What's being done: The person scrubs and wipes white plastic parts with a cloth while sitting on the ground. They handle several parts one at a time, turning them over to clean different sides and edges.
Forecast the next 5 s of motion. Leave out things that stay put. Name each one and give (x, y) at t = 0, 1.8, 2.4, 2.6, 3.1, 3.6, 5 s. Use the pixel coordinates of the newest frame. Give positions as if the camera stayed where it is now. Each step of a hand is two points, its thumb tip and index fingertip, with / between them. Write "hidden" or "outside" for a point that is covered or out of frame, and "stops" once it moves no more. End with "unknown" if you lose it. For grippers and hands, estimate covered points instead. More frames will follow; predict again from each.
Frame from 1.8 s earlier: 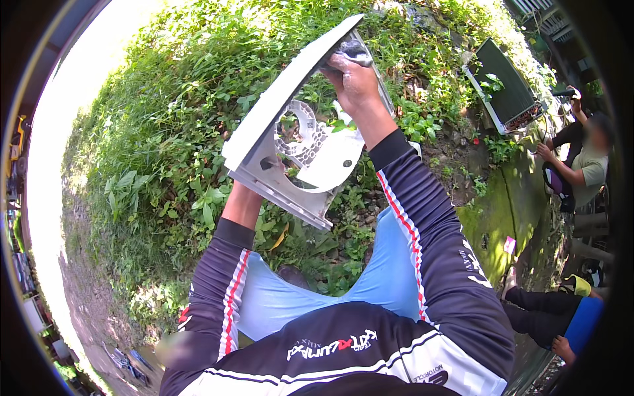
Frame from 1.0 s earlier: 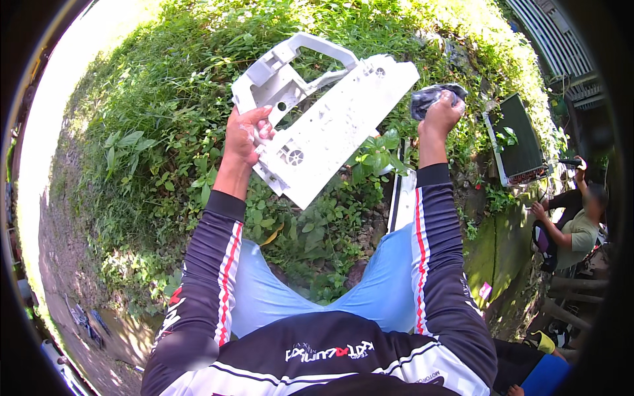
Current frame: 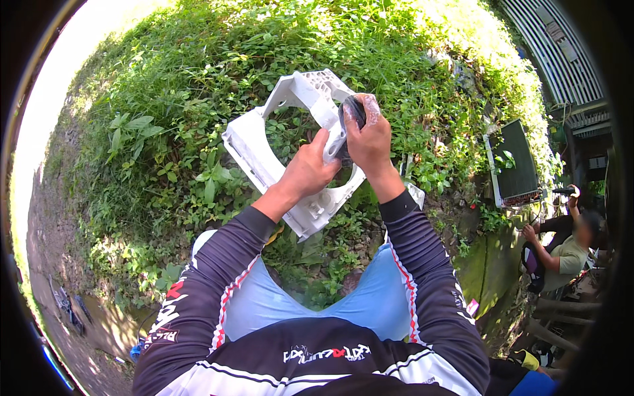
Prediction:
white plastic fan housing: (297, 148) (291, 145) (300, 141) (294, 143) (300, 147) (296, 146) (304, 133)
dark gray cloth: (351, 119) (326, 147) (376, 124) (358, 128) (360, 137) (360, 142) (358, 130)
left hand: (337, 160)/(330, 135) (307, 142)/(294, 108) (292, 128)/(298, 114) (276, 116)/(284, 115) (289, 133)/(295, 129) (277, 131)/(282, 131) (301, 142)/(305, 135)
right hand: (350, 107)/(355, 103) (335, 141)/(335, 123) (390, 99)/(395, 92) (365, 110)/(370, 102) (362, 123)/(367, 121) (366, 117)/(372, 116) (357, 133)/(353, 111)

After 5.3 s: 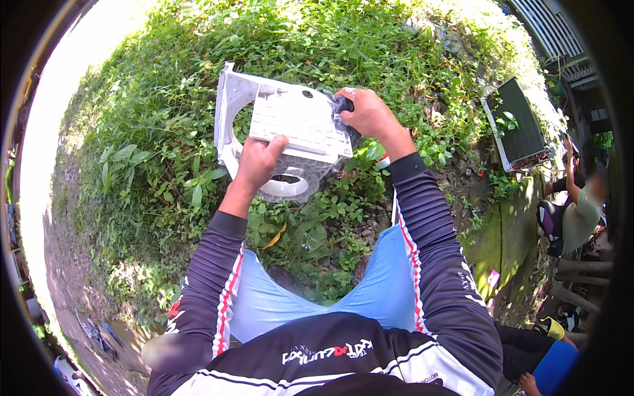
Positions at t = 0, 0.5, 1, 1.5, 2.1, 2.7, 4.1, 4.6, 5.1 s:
white plastic fan housing: (283, 131) (280, 131) (281, 133) (270, 119) (267, 91) (260, 85) (299, 118) (298, 119) (299, 126)
dark gray cloth: (344, 112) (327, 100) (349, 96) (339, 104) (320, 114) (383, 84) hidden hidden hidden
left hand: (284, 137)/(287, 128) (276, 129)/(279, 130) (278, 123)/(272, 117) (215, 115)/(231, 108) (158, 126)/(171, 106) (153, 128)/(161, 110) (294, 144)/(256, 101) (302, 142)/(259, 97) (297, 148)/(277, 95)
right hand: (341, 113)/(337, 97) (327, 103)/(335, 92) (346, 89)/(349, 86) (338, 100)/(341, 96) (322, 94)/(320, 95) (419, 66)/(386, 54) (288, 162)/(284, 161) (324, 140)/(324, 136) (306, 142)/(308, 138)

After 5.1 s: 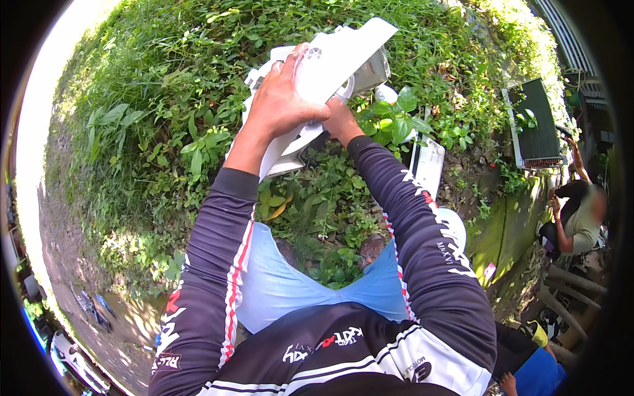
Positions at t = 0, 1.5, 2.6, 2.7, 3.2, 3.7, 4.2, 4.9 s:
white plastic fan housing: (317, 87) (295, 81) (278, 69) (275, 56) (309, 57) (324, 63) (343, 57) (293, 53)
dark gray cloth: hidden (306, 76) (227, 78) (223, 71) outside outside outside (245, 103)
left hand: (319, 111)/(299, 50) (285, 99)/(268, 41) (217, 85)/(211, 37) (211, 82)/(213, 40) (213, 84)/(233, 42) (246, 96)/(254, 33) (262, 101)/(249, 24) (203, 71)/(224, 34)
right hand: (321, 106)/(323, 101) (314, 62)/(315, 57) (231, 97)/(221, 87) (227, 74)/(217, 62) (214, 30)/(210, 1) (234, 2)/outside outside (256, 124)/(248, 99)

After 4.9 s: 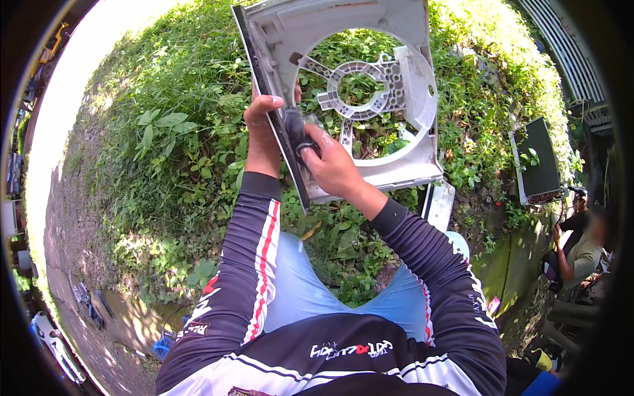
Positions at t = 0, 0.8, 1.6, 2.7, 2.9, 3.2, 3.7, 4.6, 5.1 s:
white plastic fan housing: (345, 99) (334, 98) (351, 104) (362, 98) (360, 95) (359, 88) (351, 96) (361, 118) (326, 91)
dark gray cloth: (299, 134) (339, 151) (342, 153) (353, 152) (344, 149) (343, 153) (347, 159) (335, 171) (343, 146)
left hand: (274, 100)/(288, 72) (263, 94)/(269, 66) (285, 93)/(289, 65) (307, 97)/(305, 62) (316, 100)/(303, 58) (318, 98)/(296, 64) (294, 94)/(277, 71) (327, 101)/(300, 71) (272, 81)/(260, 66)
right hand: (306, 152)/(301, 130) (333, 180)/(328, 174) (322, 173)/(315, 160) (328, 179)/(322, 151) (325, 174)/(316, 150) (322, 168)/(309, 140) (312, 157)/(308, 151) (329, 187)/(316, 165) (332, 172)/(327, 166)

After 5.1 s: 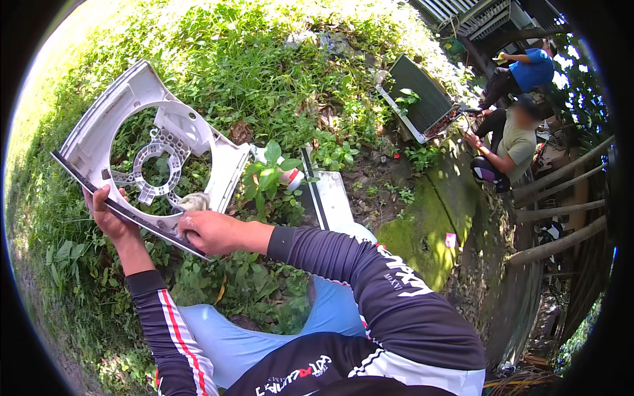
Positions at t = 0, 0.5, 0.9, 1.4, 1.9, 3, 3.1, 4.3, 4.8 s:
white plastic fan housing: (154, 163) (164, 185) (184, 162) (189, 179) (166, 178) (138, 175) (140, 174) (160, 201) (203, 184)
dark gray cloth: (193, 205) (196, 228) (191, 176) hidden hidden (218, 122) (217, 122) (239, 157) (283, 146)
left hand: (105, 185)/(95, 172) (120, 173)/(111, 170) (148, 172)/(150, 154) (188, 184)/(177, 179) (127, 171)/(141, 169) (159, 163)/(146, 148) (157, 162)/(147, 147) (136, 203)/(138, 204) (167, 241)/(168, 192)
right hand: (195, 234)/(189, 230) (209, 256)/(196, 256) (179, 196)/(167, 173) (180, 180)/(163, 164) (213, 219)/(206, 199) (227, 102)/(221, 92) (223, 106)/(218, 95) (240, 112)/(235, 110) (272, 103)/(279, 99)

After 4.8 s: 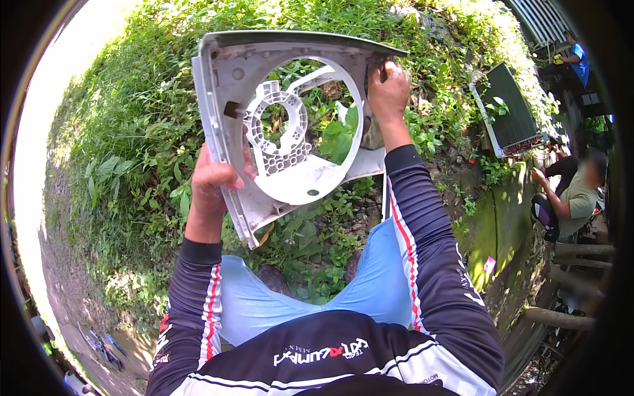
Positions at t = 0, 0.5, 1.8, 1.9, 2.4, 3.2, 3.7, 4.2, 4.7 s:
white plastic fan housing: (287, 129) (300, 137) (322, 144) (321, 141) (314, 141) (307, 140) (301, 139) (300, 142) (293, 130)
dark gray cloth: (374, 114) (357, 80) (306, 84) (309, 78) (315, 88) (304, 74) (305, 73) (310, 73) (333, 53)
left hand: (230, 178)/(245, 127) (259, 182)/(263, 141) (301, 165)/(298, 143) (299, 164)/(296, 138) (307, 169)/(298, 137) (300, 161)/(293, 136) (303, 158)/(295, 135) (312, 157)/(297, 133) (281, 144)/(279, 127)
right hand: (373, 67)/(382, 65) (345, 70)/(343, 69) (312, 71)/(311, 66) (311, 72)/(311, 68) (291, 83)/(289, 82) (305, 73)/(301, 72) (308, 73)/(304, 70) (313, 69)/(309, 71) (366, 48)/(359, 42)

